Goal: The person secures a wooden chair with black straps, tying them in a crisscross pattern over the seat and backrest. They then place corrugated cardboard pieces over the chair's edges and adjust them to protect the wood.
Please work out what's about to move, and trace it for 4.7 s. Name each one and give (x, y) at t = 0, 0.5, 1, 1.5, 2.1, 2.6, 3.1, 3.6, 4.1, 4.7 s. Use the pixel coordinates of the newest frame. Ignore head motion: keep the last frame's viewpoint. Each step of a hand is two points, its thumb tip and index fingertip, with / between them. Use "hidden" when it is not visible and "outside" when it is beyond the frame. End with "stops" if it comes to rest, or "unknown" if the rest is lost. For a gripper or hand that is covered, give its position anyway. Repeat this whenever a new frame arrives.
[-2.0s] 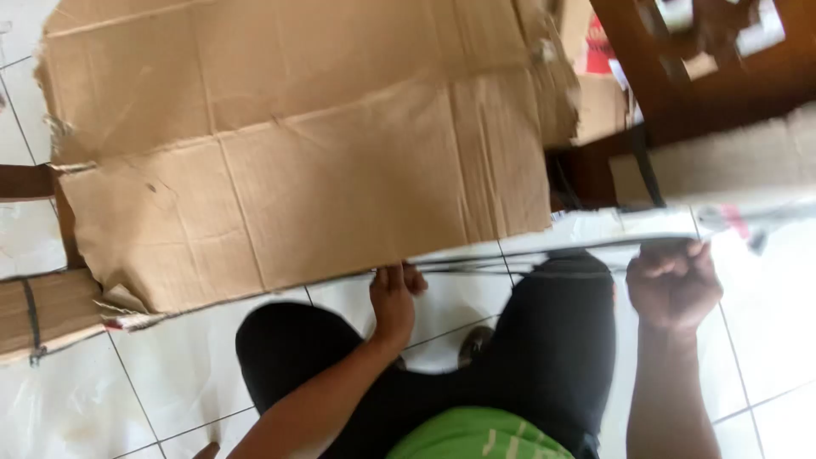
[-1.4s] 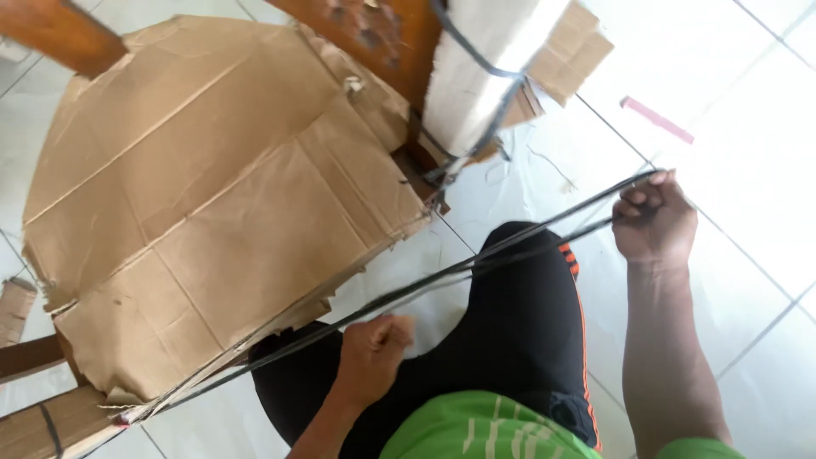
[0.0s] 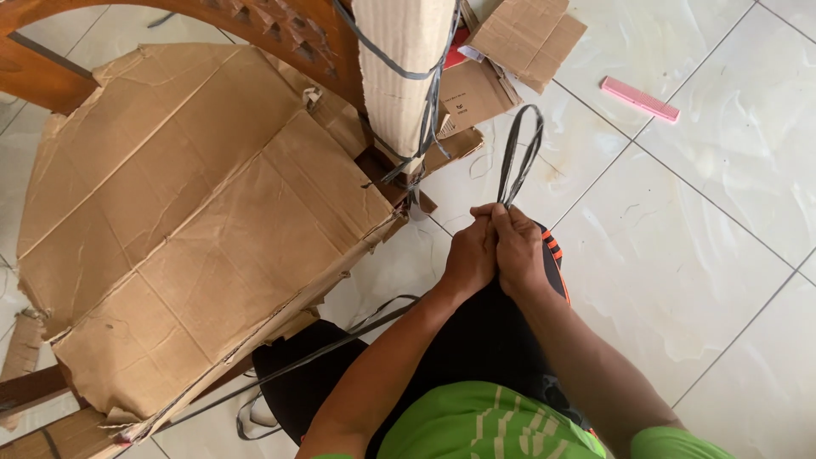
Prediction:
long black plastic strap: (500, 208) (443, 239) (423, 207) (401, 202) (308, 147) (260, 188) (209, 230) (195, 241) (217, 222) (218, 220)
left hand: (491, 221)/(497, 242) (445, 248)/(432, 242) (335, 179)/(332, 166) (309, 111)/(320, 110) (184, 169)/(200, 173) (104, 258)/(120, 256) (106, 282)/(111, 276) (112, 284)/(115, 280) (142, 261)/(149, 262) (113, 281)/(126, 277)
right hand: (504, 206)/(485, 215) (451, 174)/(446, 191) (429, 139)/(425, 132) (432, 152)/(429, 151) (451, 117)/(445, 124) (442, 136)/(448, 113) (226, 184)/(189, 152) (150, 206)/(185, 204) (147, 262)/(147, 264) (287, 150)/(300, 144)

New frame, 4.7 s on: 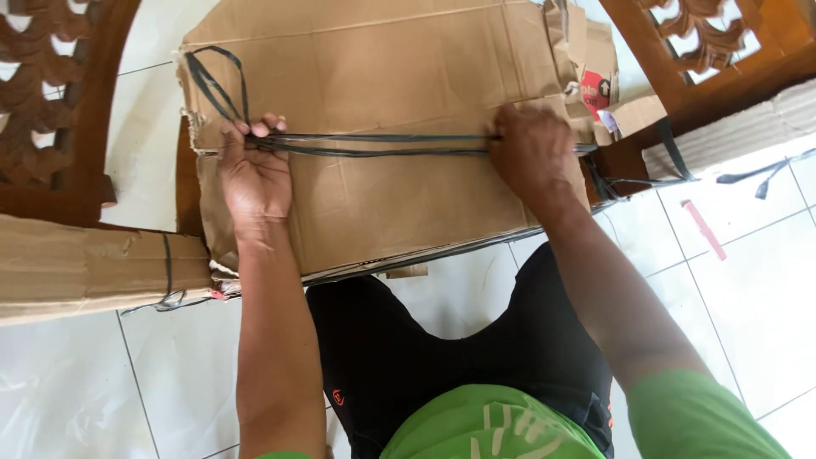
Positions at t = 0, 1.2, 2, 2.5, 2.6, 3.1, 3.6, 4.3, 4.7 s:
long black plastic strap: (389, 144) (409, 137) (326, 157) (390, 137) (368, 130) (345, 118) (364, 185) (294, 153) (293, 148)
left hand: (221, 127)/(241, 133) (221, 129)/(235, 136) (206, 163)/(226, 169) (215, 164)/(225, 159) (204, 159)/(223, 155) (288, 246)/(288, 231) (304, 285)/(309, 280) (208, 262)/(221, 262) (191, 267)/(209, 268)
right hand: (492, 127)/(510, 131) (507, 57)/(514, 50) (328, 114)/(345, 125) (248, 137)/(238, 139) (236, 151)/(253, 156) (220, 167)/(234, 169) (261, 150)/(263, 152) (250, 158)/(252, 157) (286, 96)/(301, 106)

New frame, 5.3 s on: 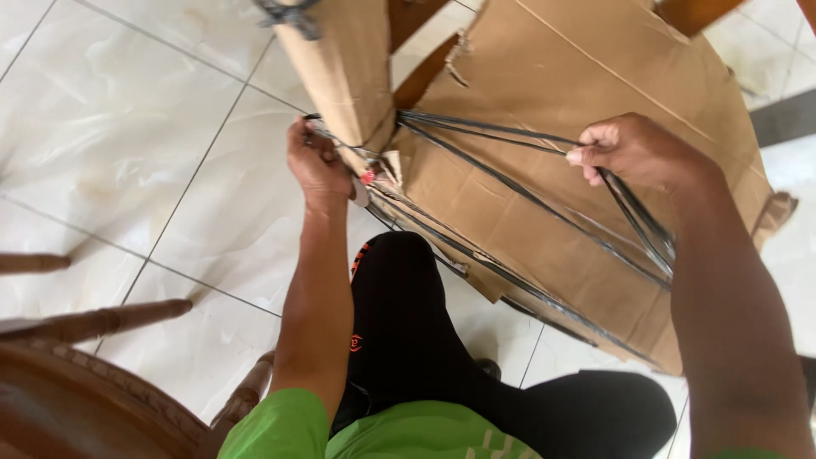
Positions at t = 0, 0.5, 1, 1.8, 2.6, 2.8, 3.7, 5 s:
long black plastic strap: (510, 159) (532, 170) (517, 165) (516, 204) (580, 248) (540, 219) (543, 160) (502, 179)
left hand: (298, 123)/(305, 133) (291, 124)/(300, 140) (302, 147)/(314, 174) (442, 206)/(452, 215) (428, 202)/(431, 221) (427, 206)/(429, 225) (454, 249)/(465, 258) (477, 259)/(469, 269)
right hand: (572, 157)/(586, 179) (634, 169)/(642, 179) (674, 53)/(676, 42) (461, 278)/(463, 239) (701, 271)/(738, 238) (721, 169)/(732, 162) (525, 172)/(523, 161) (551, 196)/(563, 159)

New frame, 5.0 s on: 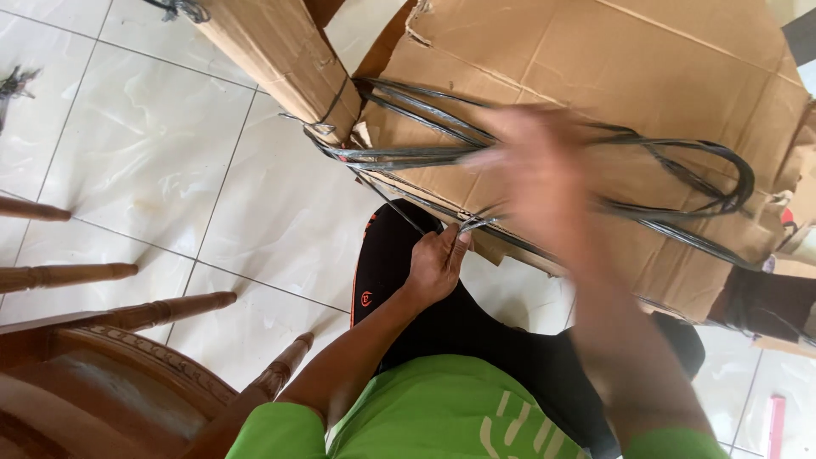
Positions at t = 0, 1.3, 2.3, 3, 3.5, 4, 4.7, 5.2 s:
long black plastic strap: (465, 153) (500, 152) (562, 196) (619, 235) (623, 237) (607, 228) (613, 222) (611, 215)
left hand: (467, 237)/(466, 250) (474, 243)/(468, 253) (500, 245)/(490, 256) (629, 281)/(595, 300) (604, 265)/(574, 283) (594, 253)/(571, 283) (617, 250)/(593, 282) (610, 252)/(590, 282)
right hand: (508, 157)/(507, 117) (579, 137)/(596, 102) (566, 207)/(588, 152) (808, 252)/(779, 258) unknown

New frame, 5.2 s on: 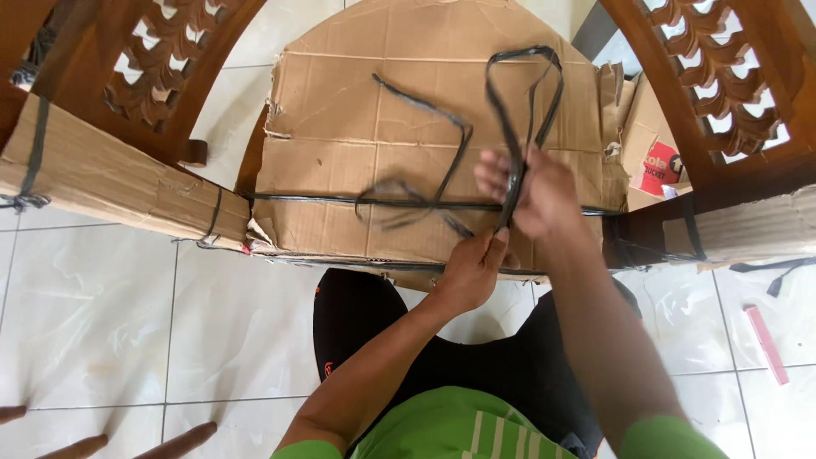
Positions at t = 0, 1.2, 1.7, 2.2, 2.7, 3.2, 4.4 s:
long black plastic strap: (491, 198) (461, 143) (453, 160) (443, 151) (446, 154) (436, 141) (403, 139)
left hand: (501, 228)/(507, 260) (483, 159)/(464, 133) (473, 158)/(463, 132) (474, 149)/(471, 137) (421, 34)/(399, 29) (400, 34)/(403, 37) (399, 174)/(403, 182)
right hand: (543, 145)/(525, 155) (513, 15)/(501, 13) (489, 17)/(486, 24) (469, 34)/(452, 10) (473, 42)/(461, 27) (459, 35)/(459, 25) (484, 58)/(487, 60)

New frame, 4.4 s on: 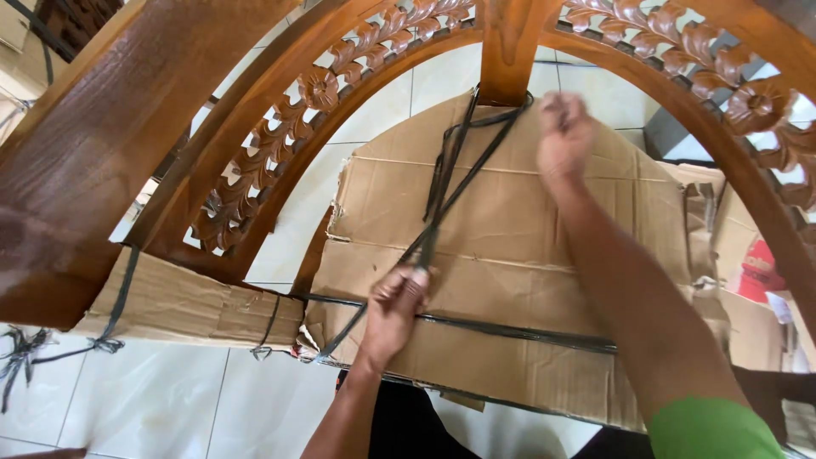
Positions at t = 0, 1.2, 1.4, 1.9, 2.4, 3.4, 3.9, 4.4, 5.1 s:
long black plastic strap: (433, 223) (451, 338) (459, 344) (433, 353) (403, 369) (522, 374) (574, 382) (576, 429) (644, 404)
left hand: (426, 272)/(432, 285) (466, 366)/(473, 356) (486, 395)/(495, 388) (514, 455)/(495, 441) outside outside outside outside outside
right hand: (549, 99)/(554, 102) outside outside/(584, 440) (485, 389)/(481, 363) (531, 400)/(519, 404) outside outside outside outside

